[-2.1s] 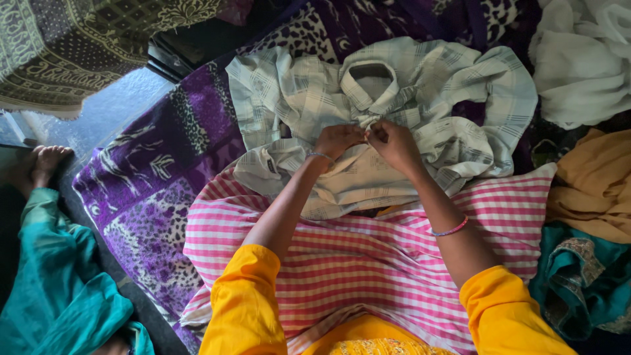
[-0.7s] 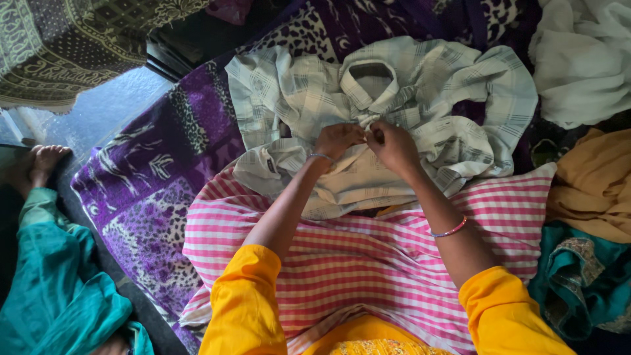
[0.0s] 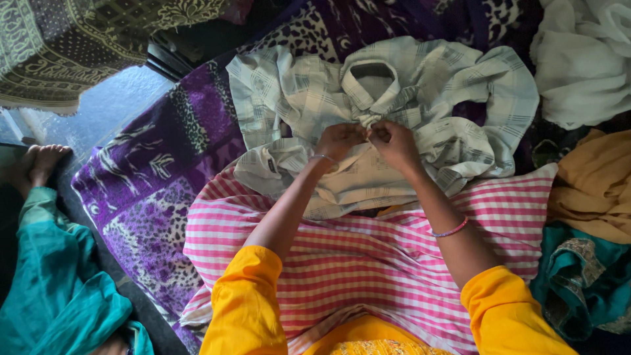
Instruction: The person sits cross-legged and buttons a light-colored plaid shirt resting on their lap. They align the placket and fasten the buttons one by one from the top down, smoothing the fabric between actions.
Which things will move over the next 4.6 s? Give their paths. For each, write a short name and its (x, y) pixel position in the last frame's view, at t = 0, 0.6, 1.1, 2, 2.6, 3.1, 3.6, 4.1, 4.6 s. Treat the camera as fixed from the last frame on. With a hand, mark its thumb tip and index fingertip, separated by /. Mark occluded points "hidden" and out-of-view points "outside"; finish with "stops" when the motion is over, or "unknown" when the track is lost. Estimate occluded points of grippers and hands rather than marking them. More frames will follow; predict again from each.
left hand: (363, 136)/(365, 134) (362, 139)/(364, 133) (362, 141)/(363, 137) (363, 139)/(361, 136) (362, 139)/(356, 124) stops

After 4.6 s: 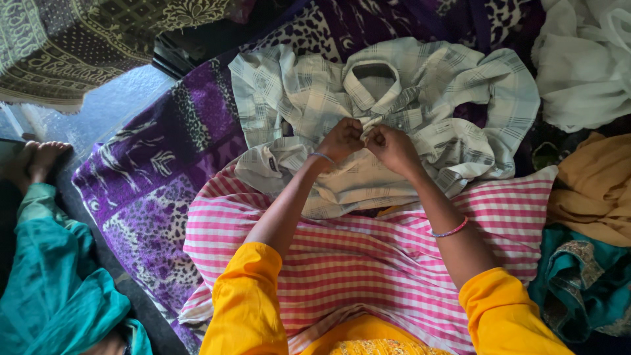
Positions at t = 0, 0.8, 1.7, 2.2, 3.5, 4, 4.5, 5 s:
left hand: (363, 144)/(361, 126) (364, 144)/(361, 127) (365, 144)/(363, 126) (369, 147)/(365, 129) (380, 145)/(376, 121) (385, 163)/(385, 160) (374, 148)/(368, 142) (346, 121)/(341, 117)
right hand: (367, 142)/(372, 139) (369, 143)/(371, 139) (368, 144)/(374, 138) (367, 147)/(374, 139) (387, 122)/(394, 120) (390, 115)/(399, 113) (370, 129)/(379, 125) (375, 132)/(384, 122)

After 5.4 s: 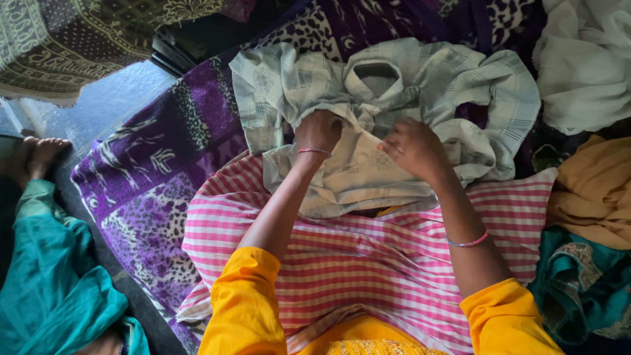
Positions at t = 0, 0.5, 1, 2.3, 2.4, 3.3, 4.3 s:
left hand: (339, 123)/(336, 120) (340, 126)/(334, 125) (345, 124)/(344, 123) (383, 173)/(376, 169) (385, 167)/(378, 163) (373, 131)/(373, 124) (376, 133)/(375, 134)
right hand: (380, 148)/(388, 145) (382, 168)/(386, 157) (381, 145)/(389, 146) (385, 137)/(393, 135) (384, 139)/(394, 139) (378, 135)/(383, 134) (379, 131)/(381, 127)

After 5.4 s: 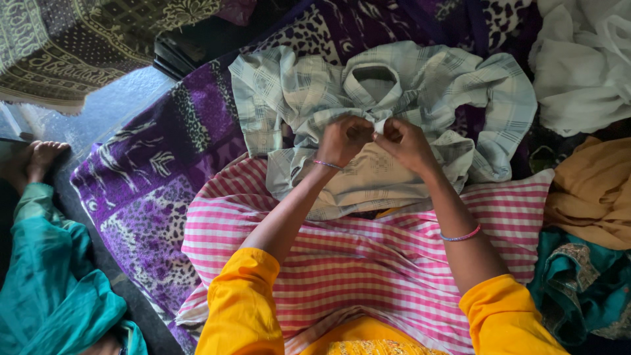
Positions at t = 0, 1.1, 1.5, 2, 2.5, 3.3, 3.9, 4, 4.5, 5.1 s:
right hand: (374, 137)/(380, 133) (379, 130)/(383, 130) (383, 124)/(387, 126) (379, 130)/(383, 130) (379, 128)/(383, 130) (379, 134)/(379, 132) (381, 134)/(382, 132) (380, 136)/(382, 131) stops

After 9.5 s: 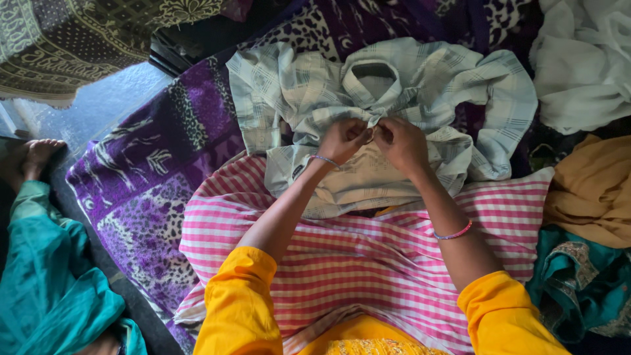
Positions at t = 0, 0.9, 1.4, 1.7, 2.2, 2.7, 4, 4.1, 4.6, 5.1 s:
left hand: (372, 132)/(367, 131) (372, 132)/(370, 131) (372, 134)/(369, 132) (371, 133)/(367, 132) (372, 129)/(366, 132) (373, 133)/(369, 132) (370, 132)/(365, 128) (370, 131)/(364, 127) (366, 127)/(362, 124) (348, 108)/(350, 112)
right hand: (374, 132)/(380, 128) (376, 129)/(379, 126) (373, 130)/(383, 129) (376, 128)/(382, 128) (372, 127)/(381, 126) (375, 133)/(381, 128) (375, 130)/(378, 129) (374, 131)/(377, 128) (378, 139)/(383, 131) (412, 121)/(425, 115)

